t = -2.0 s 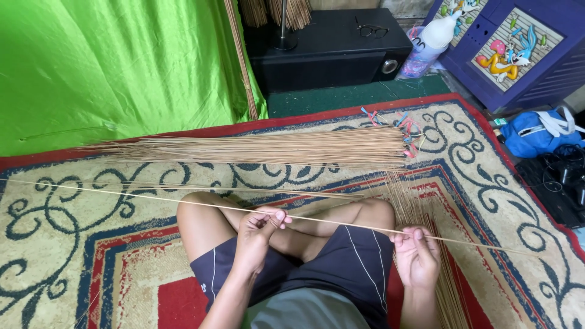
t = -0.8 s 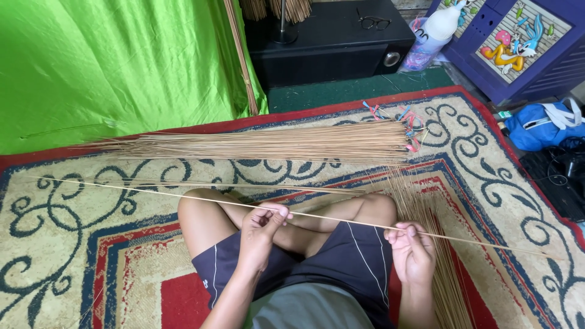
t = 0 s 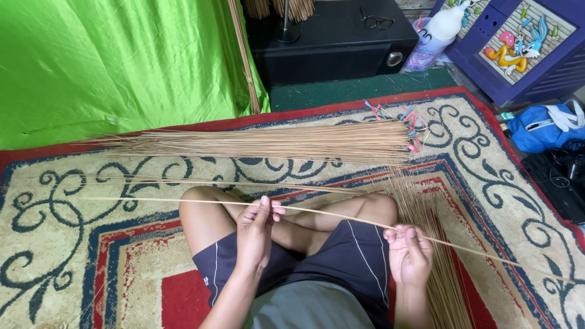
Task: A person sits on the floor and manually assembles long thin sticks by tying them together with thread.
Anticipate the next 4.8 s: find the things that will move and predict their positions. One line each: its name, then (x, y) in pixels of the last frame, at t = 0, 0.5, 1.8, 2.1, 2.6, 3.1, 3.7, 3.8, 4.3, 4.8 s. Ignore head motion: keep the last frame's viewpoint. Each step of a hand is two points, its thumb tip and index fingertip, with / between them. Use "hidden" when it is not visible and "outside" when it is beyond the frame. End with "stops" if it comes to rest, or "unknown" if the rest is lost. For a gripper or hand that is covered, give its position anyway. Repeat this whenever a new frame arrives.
long thin wooden stick: (315, 211) (306, 215) (311, 214) (315, 213) (314, 214) (305, 214) (293, 208) (279, 204) stops
left hand: (265, 199)/(278, 204) (270, 198)/(283, 208) (272, 201)/(281, 206) (279, 204)/(288, 207) (266, 198)/(274, 206) (281, 205)/(286, 209) (254, 195)/(260, 197) (236, 193)/(241, 192) (246, 196)/(252, 197) (239, 198)/(244, 199)
right hand: (411, 232)/(401, 228) (427, 232)/(419, 234) (411, 233)/(402, 229) (402, 231)/(391, 225) (413, 231)/(401, 225) (409, 230)/(399, 226) (416, 232)/(404, 228) (429, 230)/(415, 227) (415, 230)/(408, 227) (408, 228)/(399, 223)

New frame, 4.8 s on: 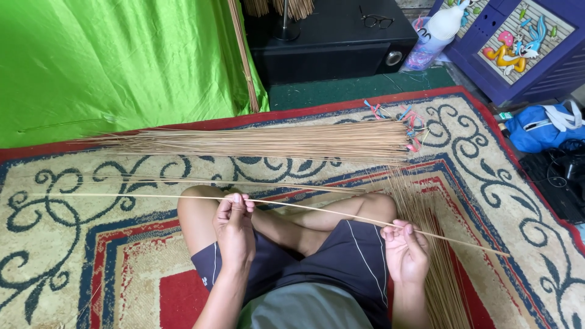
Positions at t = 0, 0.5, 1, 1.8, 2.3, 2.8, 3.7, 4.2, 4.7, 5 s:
long thin wooden stick: (274, 203) (272, 191) (255, 208) (234, 200) (231, 202) (228, 202) (219, 200) (220, 203) (251, 207) (258, 211)
left hand: (238, 198)/(242, 199) (272, 204)/(277, 204) (283, 207)/(291, 220) (253, 197)/(261, 205) (248, 200)/(256, 205) (243, 202)/(249, 200) (246, 202)/(252, 202) (253, 206)/(258, 207) (275, 206)/(281, 211) (281, 210)/(288, 213)
right hand: (407, 228)/(398, 223) (401, 231)/(389, 223) (386, 233)/(372, 226) (426, 228)/(414, 224) (403, 229)/(396, 224) (422, 230)/(414, 227) (419, 227)/(410, 225) (425, 232)/(415, 232) (410, 230)/(398, 230) (416, 230)/(404, 230)

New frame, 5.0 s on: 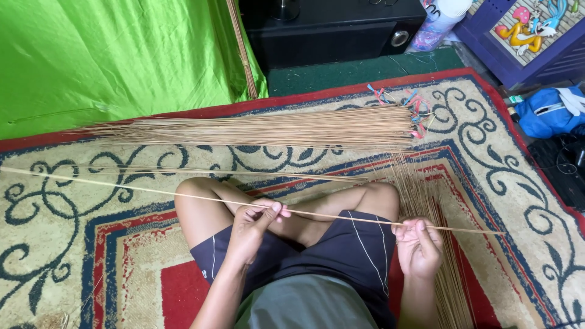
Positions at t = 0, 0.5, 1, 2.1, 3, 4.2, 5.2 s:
long thin wooden stick: (256, 206) (272, 204) (271, 200) (279, 203) (263, 191) (243, 163) (243, 167)
left hand: (280, 206)/(287, 209) (287, 201)/(295, 208) (275, 195)/(285, 201) (278, 198)/(287, 204) (214, 181)/(219, 181) (237, 156)/(243, 156) (249, 164)/(253, 169)
right hand: (420, 224)/(407, 224) (398, 222)/(387, 219) (406, 215)/(397, 214) (400, 216)/(388, 215) (458, 211)/(449, 211) (375, 160)/(375, 155) (367, 174)/(365, 176)

